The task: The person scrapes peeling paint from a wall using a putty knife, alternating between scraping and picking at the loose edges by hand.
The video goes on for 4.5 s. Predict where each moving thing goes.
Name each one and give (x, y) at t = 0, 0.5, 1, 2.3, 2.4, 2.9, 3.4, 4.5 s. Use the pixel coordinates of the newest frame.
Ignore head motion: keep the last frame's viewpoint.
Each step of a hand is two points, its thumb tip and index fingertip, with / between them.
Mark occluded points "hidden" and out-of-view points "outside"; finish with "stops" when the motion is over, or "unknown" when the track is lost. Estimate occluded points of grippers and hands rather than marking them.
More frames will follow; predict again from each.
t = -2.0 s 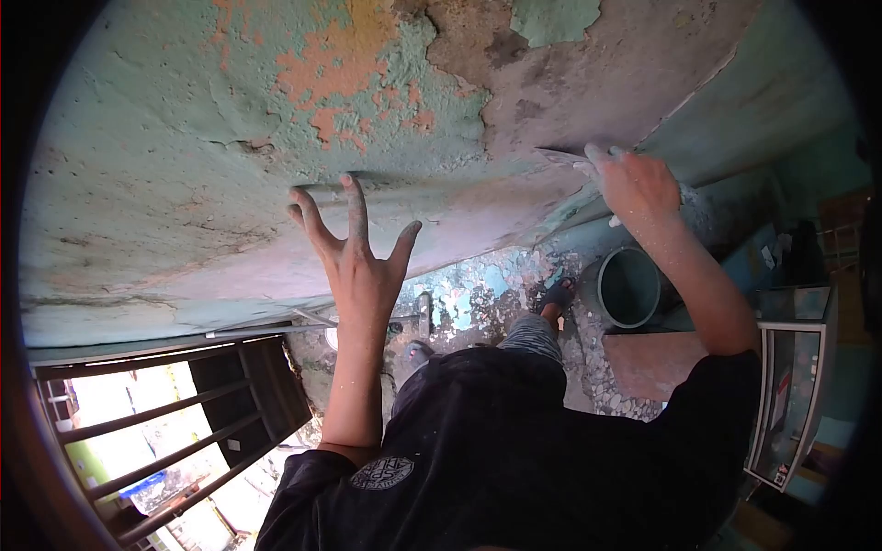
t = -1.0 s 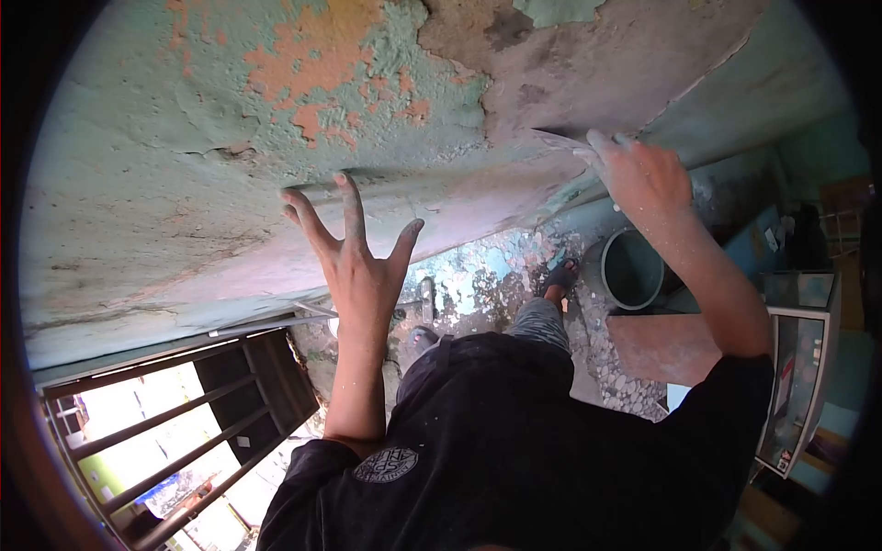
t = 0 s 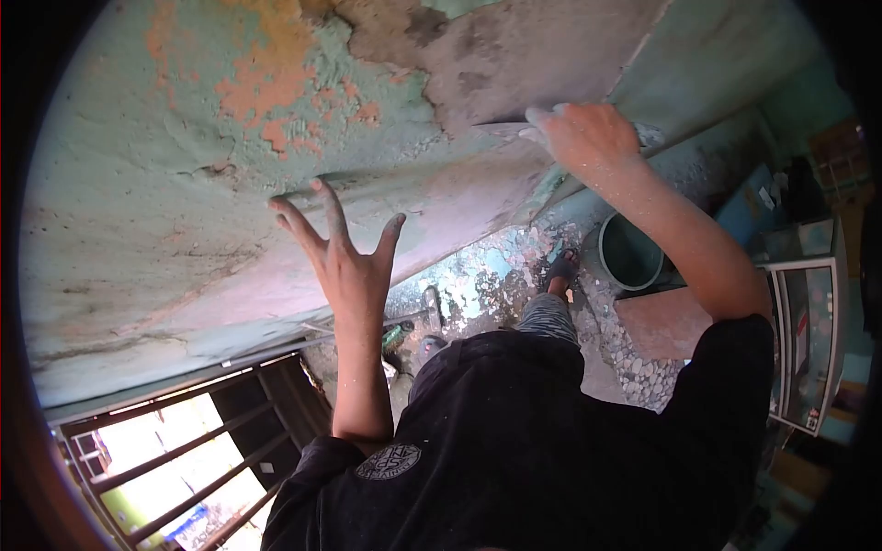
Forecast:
metal putty knife: (521, 131) (524, 135) (520, 132) (492, 251) (502, 245) (532, 212) (498, 178) (480, 185)
right hand: (548, 128)/(546, 123) (558, 133)/(553, 127) (544, 134)/(547, 129) (494, 261)/(491, 257) (503, 254)/(498, 254) (522, 232)/(552, 192) (482, 181)/(514, 154) (482, 171)/(501, 158)

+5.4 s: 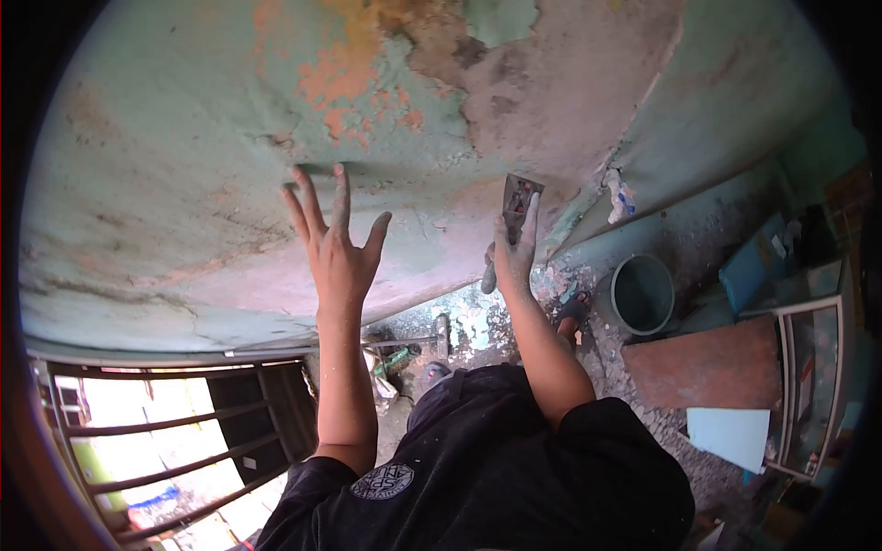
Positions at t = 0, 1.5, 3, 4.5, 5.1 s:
metal putty knife: (514, 220) (511, 290) (503, 299) (545, 193) (516, 192)
left hand: (387, 220)/(349, 166) (391, 218)/(347, 162) (376, 226)/(343, 177) (378, 231)/(320, 192) (384, 227)/(325, 191)
right hand: (497, 222)/(537, 197) (510, 287)/(527, 274) (503, 312)/(500, 301) (543, 202)/(561, 194) (516, 200)/(527, 192)

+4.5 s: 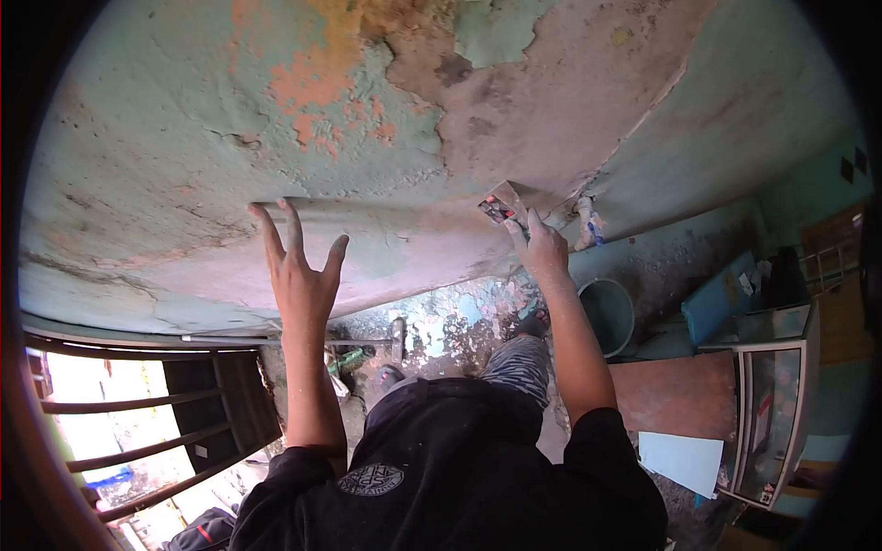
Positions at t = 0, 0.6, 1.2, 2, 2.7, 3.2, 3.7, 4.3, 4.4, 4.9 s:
metal putty knife: (514, 215) (484, 212) (448, 281) (430, 258) (410, 259) (431, 236) (512, 311) (542, 206) (544, 203) (500, 199)
left hand: (338, 241)/(284, 195) (346, 237)/(290, 194) (339, 242)/(286, 194) (339, 247)/(284, 195) (339, 251)/(283, 196) (341, 248)/(284, 196) (336, 245)/(284, 195) (363, 228)/(321, 176) (367, 228)/(321, 174) (358, 228)/(324, 178)
right hand: (510, 224)/(530, 218) (483, 220)/(495, 212) (446, 294)/(445, 292) (429, 258)/(439, 255) (410, 259)/(412, 252) (432, 233)/(433, 230) (509, 326)/(514, 315) (545, 219)/(560, 209) (547, 212)/(561, 200) (513, 209)/(528, 194)

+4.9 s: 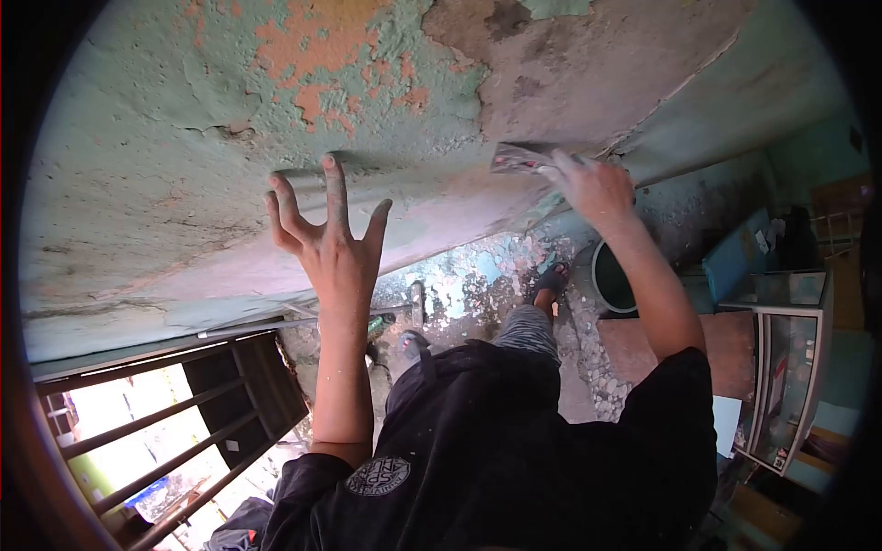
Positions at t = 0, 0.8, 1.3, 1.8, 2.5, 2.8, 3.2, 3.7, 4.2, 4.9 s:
metal putty knife: (535, 163) (569, 160) (568, 162) (554, 171) (556, 166) (554, 163) (551, 167) (554, 166) (549, 165) (548, 161)
right hand: (551, 173)/(564, 157) (574, 171)/(586, 158) (578, 176)/(590, 160) (566, 183)/(578, 170) (563, 177)/(574, 162) stops

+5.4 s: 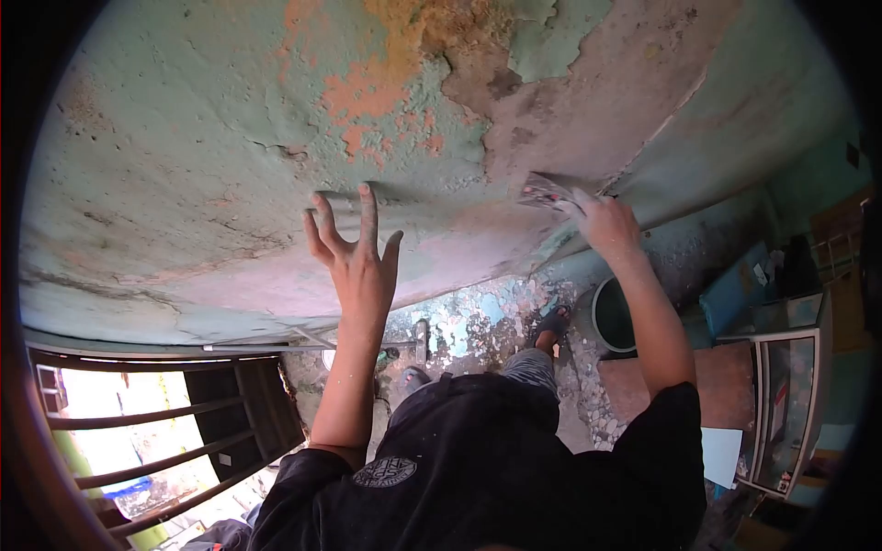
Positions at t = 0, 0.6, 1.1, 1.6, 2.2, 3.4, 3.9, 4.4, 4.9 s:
metal putty knife: (562, 198) (543, 199) (550, 200) (497, 205) (519, 240) (522, 232) (515, 224) (523, 230) (525, 222)
left hand: (392, 235)/(363, 185) (397, 237)/(371, 187) (394, 241)/(373, 190) (393, 241)/(373, 191) (390, 244)/(373, 194) (382, 221)/(321, 185) (380, 219)/(320, 184) unknown
right hand: (561, 203)/(574, 195) (551, 209)/(566, 201) (553, 213)/(575, 210) (503, 215)/(530, 207) (513, 245)/(523, 250) (513, 237)/(509, 250) (509, 228)/(503, 238) (516, 233)/(514, 248) (517, 228)/(512, 237)

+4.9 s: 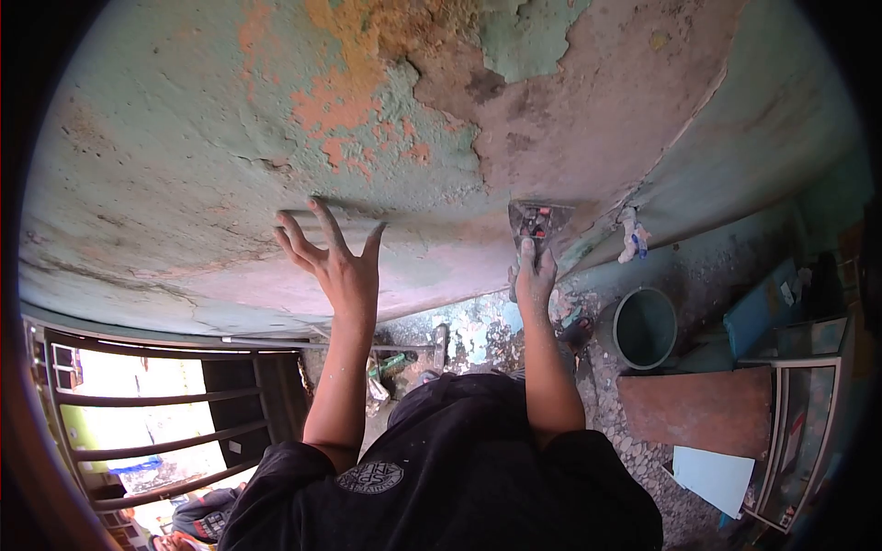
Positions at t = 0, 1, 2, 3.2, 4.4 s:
metal putty knife: (535, 233) (516, 240) (519, 239) (527, 233) (534, 227)
right hand: (526, 239)/(521, 248) (510, 250)/(521, 257) (512, 244)/(523, 248) (518, 234)/(529, 230) (530, 231)/(550, 234)

